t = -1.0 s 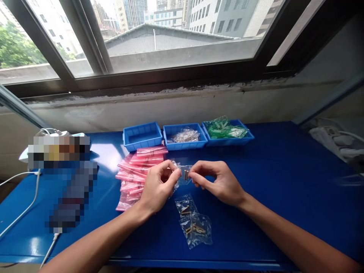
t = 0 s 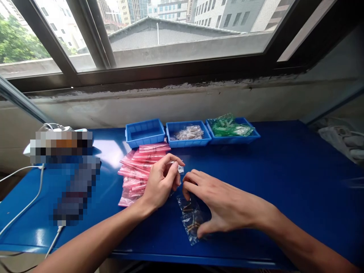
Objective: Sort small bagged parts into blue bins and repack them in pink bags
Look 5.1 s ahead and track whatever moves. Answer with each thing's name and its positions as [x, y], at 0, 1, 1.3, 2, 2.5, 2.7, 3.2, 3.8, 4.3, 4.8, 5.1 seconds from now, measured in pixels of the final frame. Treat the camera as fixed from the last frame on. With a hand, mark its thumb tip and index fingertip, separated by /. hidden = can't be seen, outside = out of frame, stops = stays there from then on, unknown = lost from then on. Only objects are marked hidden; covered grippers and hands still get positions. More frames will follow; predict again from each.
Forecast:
small clear bag of brass pins: [186, 206] [191, 166] [190, 163] [188, 165] [189, 164] [189, 164] [187, 168] [188, 164] hidden hidden hidden
small clear bag of brass pins: [185, 182] [185, 182] [185, 182] [185, 182] [185, 182] [185, 182] [185, 182] [185, 182] [185, 182] [183, 179] [184, 170]
small clear bag of brass pins: [192, 229] [192, 192] stops
left hand: [182, 162]/[183, 167] [184, 165]/[185, 169] [191, 167]/[186, 165] [188, 165]/[183, 169] [182, 166]/[185, 164] [182, 167]/[185, 164] [188, 166]/[179, 175] [186, 165]/[182, 169] [180, 158]/[180, 163] stops
right hand: [198, 237]/[190, 202] [192, 171]/[188, 160] [190, 168]/[189, 162] [190, 167]/[190, 170] [196, 168]/[190, 160] [197, 168]/[191, 161] [193, 164]/[193, 175] [195, 166]/[189, 164] [200, 147]/[193, 143] [184, 177]/[179, 169] [188, 167]/[191, 170]

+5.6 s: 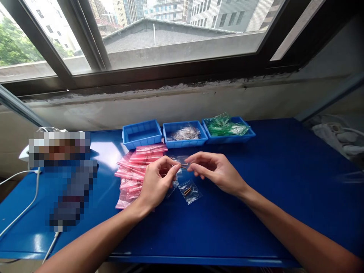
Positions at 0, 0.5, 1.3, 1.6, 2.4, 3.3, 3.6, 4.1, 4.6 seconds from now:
small clear bag of brass pins: [189, 192] [189, 192] [189, 192] [189, 192] [189, 192] [188, 192] [187, 174] [185, 165] [185, 165]
left hand: [184, 165]/[180, 171] [183, 163]/[179, 166] [179, 166]/[181, 161] [184, 165]/[181, 175] [183, 164]/[181, 169] [180, 163]/[181, 166] [182, 164]/[181, 162] [185, 167]/[182, 170] [184, 167]/[181, 171]
right hand: [188, 165]/[187, 166] [188, 165]/[185, 167] [194, 168]/[186, 161] [190, 164]/[191, 174] [191, 168]/[187, 171] [191, 193]/[190, 184] [190, 174]/[193, 175] [189, 164]/[188, 166] [190, 166]/[189, 168]

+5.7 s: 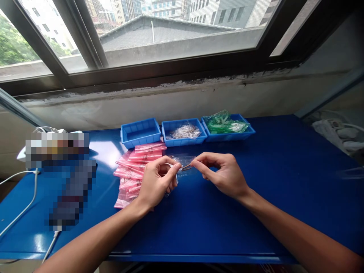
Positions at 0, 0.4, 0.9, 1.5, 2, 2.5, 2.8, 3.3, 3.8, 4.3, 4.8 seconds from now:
small clear bag of brass pins: [185, 166] [183, 162] [185, 165] [195, 126] [195, 126] [195, 126] hidden hidden hidden hidden hidden
small clear bag of brass pins: hidden hidden hidden [175, 166] [176, 167] [178, 167] [181, 159] [182, 160] [183, 162] [184, 163] [187, 164]
left hand: [184, 164]/[179, 171] [180, 163]/[179, 164] [178, 160]/[178, 166] [169, 155]/[172, 155] [171, 156]/[173, 157] [174, 159]/[174, 160] [176, 160]/[175, 158] [181, 162]/[177, 170] [183, 164]/[178, 170] [183, 164]/[179, 168] [180, 164]/[181, 161]
right hand: [191, 162]/[191, 169] [190, 163]/[186, 163] [189, 162]/[189, 169] [182, 173]/[172, 161] [185, 170]/[179, 168] [185, 169]/[178, 166] [187, 162]/[181, 161] [187, 165]/[184, 165] [187, 165]/[188, 171] [189, 165]/[183, 162] [195, 164]/[184, 156]

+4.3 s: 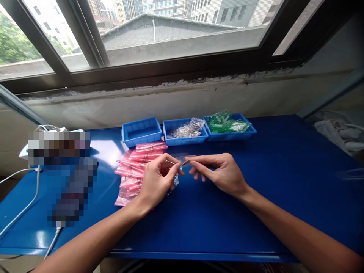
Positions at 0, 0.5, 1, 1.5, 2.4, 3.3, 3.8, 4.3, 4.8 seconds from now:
small clear bag of brass pins: hidden hidden hidden hidden [175, 167] [181, 161] [181, 161] stops
left hand: [183, 163]/[180, 167] [181, 163]/[181, 160] [184, 164]/[177, 172] [183, 163]/[181, 164] [169, 152]/[170, 161] [173, 155]/[172, 152] [182, 161]/[177, 167] [182, 162]/[179, 166] [179, 162]/[180, 159]
right hand: [190, 164]/[184, 161] [195, 163]/[185, 155] [188, 163]/[189, 173] [190, 165]/[181, 156] [181, 162]/[174, 152] [184, 161]/[185, 162] [186, 161]/[186, 164] [187, 161]/[186, 164] [191, 164]/[185, 158]

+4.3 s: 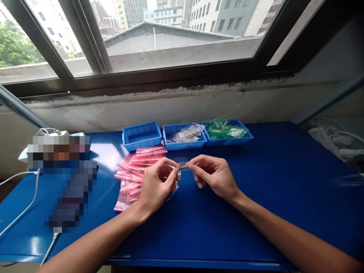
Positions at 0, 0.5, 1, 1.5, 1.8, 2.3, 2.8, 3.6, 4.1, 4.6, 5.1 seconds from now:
small clear bag of brass pins: hidden hidden hidden hidden hidden [176, 169] [176, 169] [186, 158] [184, 166] [183, 167] [185, 169]
left hand: [182, 166]/[179, 170] [179, 166]/[180, 163] [182, 163]/[177, 173] [180, 163]/[178, 161] [181, 162]/[179, 170] [169, 155]/[172, 159] [164, 154]/[169, 159] [175, 160]/[171, 156] [185, 167]/[180, 173] [185, 167]/[181, 174] [181, 167]/[183, 165]
right hand: [187, 165]/[186, 167] [190, 168]/[185, 162] [188, 164]/[190, 174] [190, 165]/[183, 161] [186, 168]/[185, 174] [195, 150]/[191, 161] [184, 175]/[175, 164] [191, 159]/[191, 164] [185, 169]/[185, 172] [185, 170]/[183, 169] [188, 168]/[184, 165]

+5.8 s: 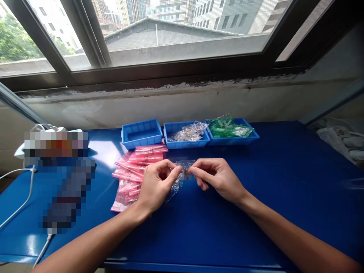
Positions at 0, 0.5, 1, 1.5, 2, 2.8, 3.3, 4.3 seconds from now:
small clear bag of brass pins: [185, 170] [184, 166] [189, 151] hidden hidden hidden hidden hidden
small clear bag of brass pins: hidden hidden [178, 173] [178, 173] [179, 171] [183, 168] [184, 168] [187, 167]
left hand: [185, 166]/[178, 179] [181, 167]/[182, 162] [177, 161]/[176, 163] [171, 157]/[172, 157] [172, 158]/[174, 159] [184, 166]/[178, 174] [185, 166]/[179, 173] [184, 168]/[183, 168]
right hand: [187, 168]/[189, 178] [191, 168]/[183, 159] [193, 158]/[189, 158] [185, 175]/[176, 163] [185, 172]/[182, 174] [190, 165]/[183, 167] [189, 168]/[185, 171] [195, 166]/[188, 166]

